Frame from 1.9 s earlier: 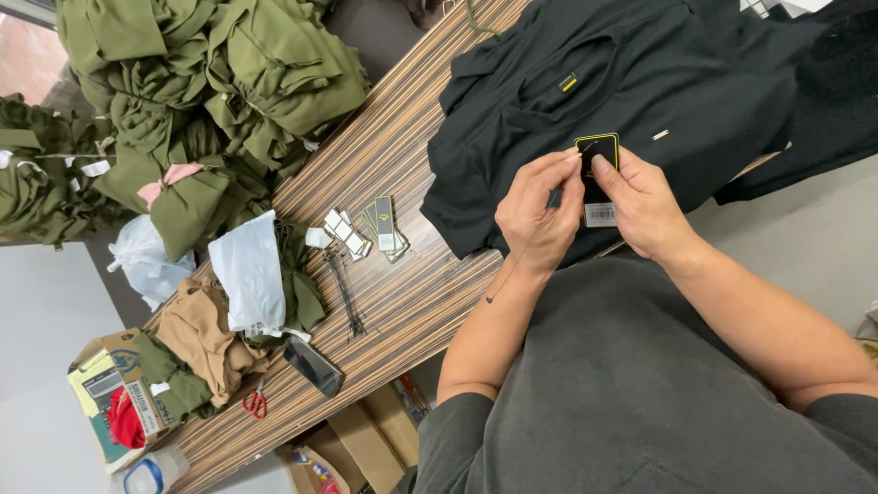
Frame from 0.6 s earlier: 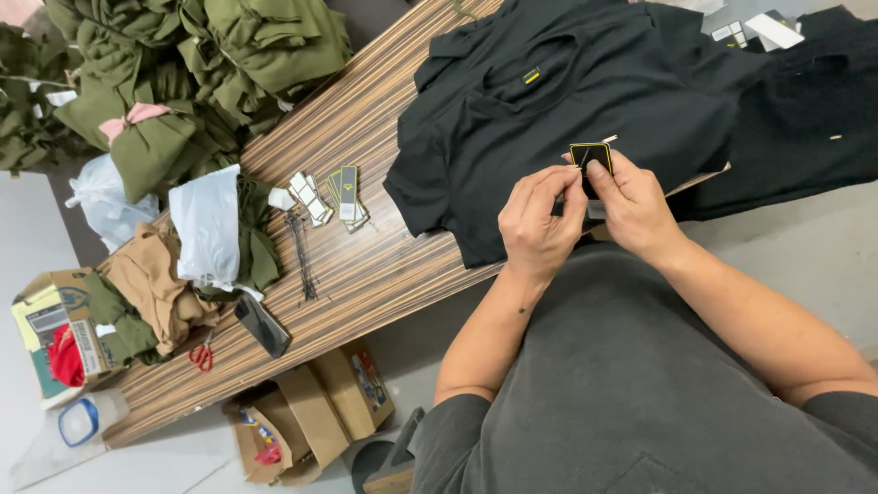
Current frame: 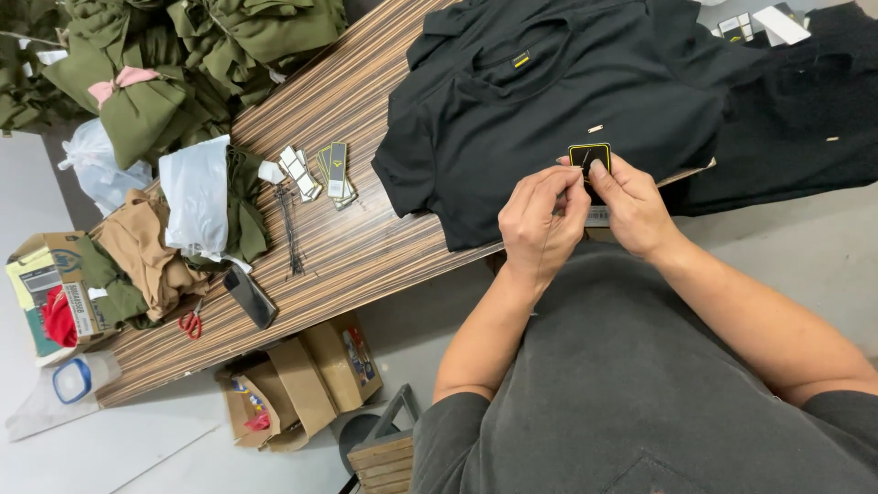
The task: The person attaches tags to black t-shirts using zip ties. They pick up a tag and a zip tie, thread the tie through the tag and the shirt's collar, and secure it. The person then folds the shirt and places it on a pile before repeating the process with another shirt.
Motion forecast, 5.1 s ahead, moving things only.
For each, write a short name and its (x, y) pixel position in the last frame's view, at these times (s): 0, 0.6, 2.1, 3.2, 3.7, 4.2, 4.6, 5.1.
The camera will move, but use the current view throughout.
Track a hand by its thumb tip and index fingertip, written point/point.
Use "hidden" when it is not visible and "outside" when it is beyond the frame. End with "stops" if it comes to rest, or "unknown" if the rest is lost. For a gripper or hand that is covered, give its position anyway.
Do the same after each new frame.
black and yellow hang tags: (591, 176) (599, 182) (588, 169) (563, 167) (553, 169) (543, 166) (533, 150) (538, 141)
thin black zip tie: (557, 220) (556, 229) (549, 208) (534, 182) (519, 174) (521, 133) (508, 115) (510, 86)
left hand: (573, 177)/(576, 171) (577, 173)/(579, 170) (580, 154)/(572, 153) (553, 140)/(548, 139) (527, 146)/(522, 121) (529, 132)/(523, 105) (491, 128)/(486, 119) (493, 83)/(482, 87)
right hand: (590, 157)/(567, 178) (605, 161)/(580, 165) (585, 151)/(572, 175) (563, 151)/(551, 145) (553, 150)/(540, 137) (538, 113)/(529, 127) (537, 100)/(538, 107) (533, 88)/(534, 79)

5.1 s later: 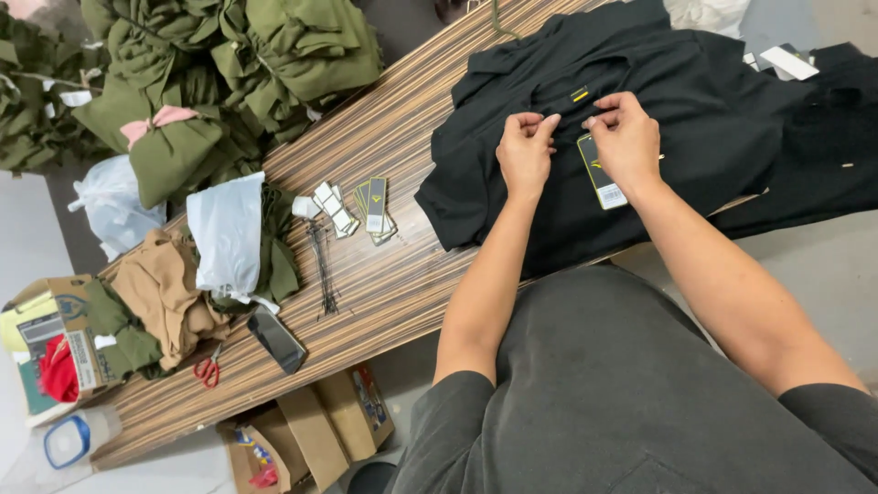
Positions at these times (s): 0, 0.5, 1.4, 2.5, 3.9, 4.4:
thin black zip tie: (571, 118) (576, 106) (577, 111) (572, 98) (577, 100) (588, 95)
left hand: (555, 115)/(541, 119) (553, 115)/(551, 118) (558, 125)/(560, 128) (561, 112)/(564, 122) (574, 109)/(567, 98) (588, 89)/(591, 90)
right hand: (595, 120)/(595, 111) (596, 101)/(597, 98) (590, 86)/(595, 96) (581, 77)/(583, 101) (577, 94)/(588, 96) (581, 94)/(586, 98)

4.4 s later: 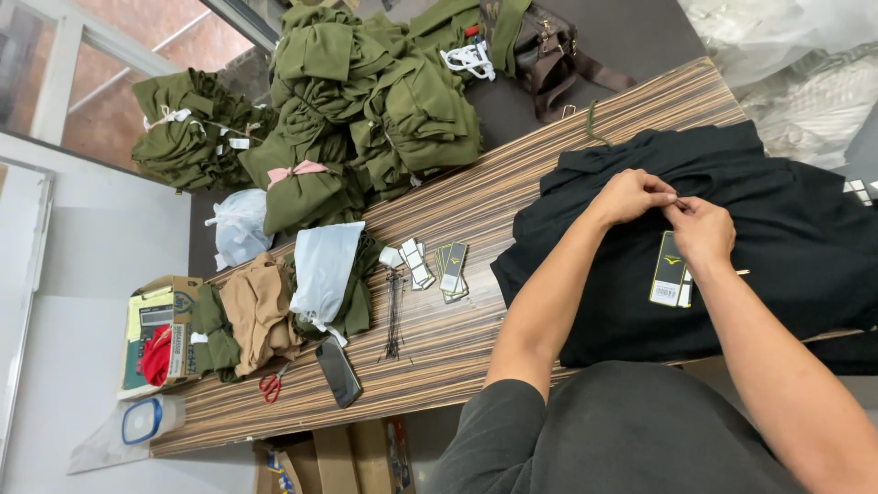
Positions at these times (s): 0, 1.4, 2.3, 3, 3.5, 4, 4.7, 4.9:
left hand: (673, 197)/(676, 198) (679, 199)/(677, 197) (676, 204)/(677, 202) (677, 200)/(675, 206) (678, 207)/(678, 204) (676, 199)/(673, 199) (679, 199)/(674, 198) (668, 190)/(665, 183)
right hand: (665, 200)/(670, 204) (664, 207)/(673, 210) (680, 209)/(666, 217) (684, 208)/(681, 209) (682, 209)/(676, 212) (685, 206)/(681, 212) (682, 205)/(678, 211) (688, 207)/(689, 204)

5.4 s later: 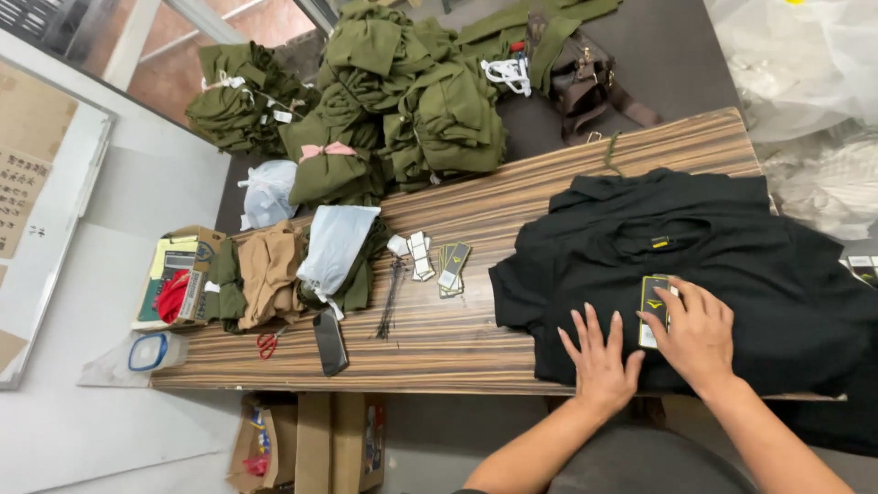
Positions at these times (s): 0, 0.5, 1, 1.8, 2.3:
left hand: (641, 354)/(618, 316) (643, 339)/(625, 308) (559, 337)/(534, 317) (556, 342)/(536, 321) (554, 342)/(529, 325)
right hand: (645, 312)/(662, 291) (685, 331)/(700, 294) (740, 348)/(762, 313) stops

